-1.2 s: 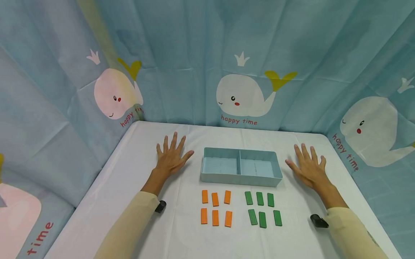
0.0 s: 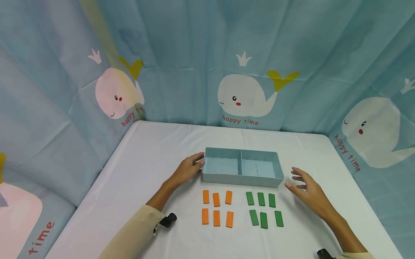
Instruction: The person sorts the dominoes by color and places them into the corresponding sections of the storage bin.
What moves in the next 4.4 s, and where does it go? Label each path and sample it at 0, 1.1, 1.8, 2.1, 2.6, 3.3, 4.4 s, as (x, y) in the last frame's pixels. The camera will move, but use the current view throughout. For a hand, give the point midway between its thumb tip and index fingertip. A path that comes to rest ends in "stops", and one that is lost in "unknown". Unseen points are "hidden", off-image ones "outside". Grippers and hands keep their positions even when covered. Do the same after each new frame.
green domino: (272, 200) (272, 200) (271, 199) (270, 199) (266, 195) (258, 187) (238, 176)
right hand: (287, 177) (271, 198) (269, 199) (267, 199) (263, 196) (255, 188) (235, 179)

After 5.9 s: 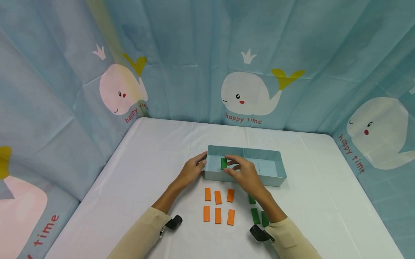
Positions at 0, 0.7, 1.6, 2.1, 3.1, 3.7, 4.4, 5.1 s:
green domino: (224, 164) (220, 161) (217, 160) (214, 162) (211, 163) stops
right hand: (220, 165) (216, 161) (212, 158) (209, 159) (210, 158) (217, 158) (229, 168) (243, 179)

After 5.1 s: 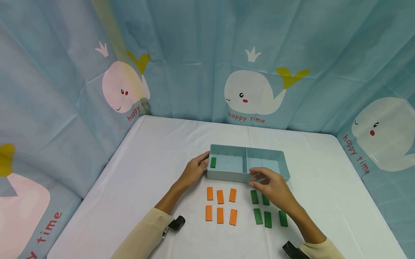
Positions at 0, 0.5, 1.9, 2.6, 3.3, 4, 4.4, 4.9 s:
green domino: (266, 199) (266, 199) (266, 197) (264, 197) (259, 192) (251, 185) (248, 178) (242, 173)
right hand: (246, 179) (256, 186) (263, 199) (262, 197) (257, 193) (248, 186) (245, 180) (241, 175)

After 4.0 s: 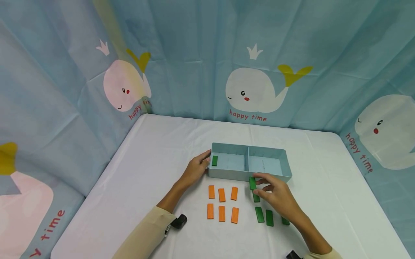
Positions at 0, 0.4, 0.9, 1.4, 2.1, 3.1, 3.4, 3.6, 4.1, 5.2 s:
green domino: (253, 183) (249, 177) (244, 172) (237, 167) (231, 162) (226, 157) (224, 158) (223, 158) (221, 161) (218, 160)
right hand: (250, 185) (247, 178) (242, 173) (234, 169) (228, 163) (222, 157) (220, 157) (219, 157) stops

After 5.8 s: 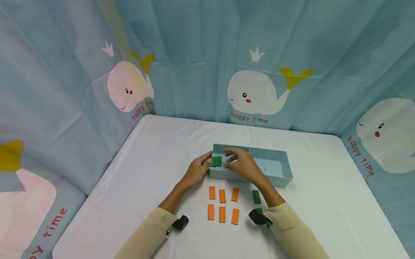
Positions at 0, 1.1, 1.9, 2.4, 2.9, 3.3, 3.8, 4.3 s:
right hand: (220, 159) (238, 169) (246, 184) (251, 192) (253, 196) (253, 197) (251, 196) (249, 192)

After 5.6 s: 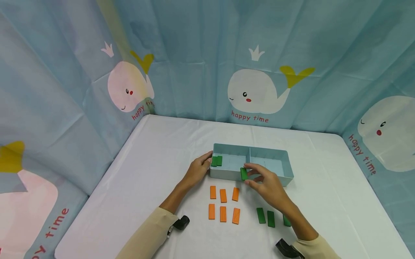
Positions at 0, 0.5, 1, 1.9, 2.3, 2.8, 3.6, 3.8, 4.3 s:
green domino: (244, 174) (240, 170) (234, 163) (229, 157) (228, 159) (226, 158) (224, 161) stops
right hand: (241, 175) (237, 170) (231, 163) (225, 156) (224, 157) (221, 158) (220, 158) (221, 157) (225, 156)

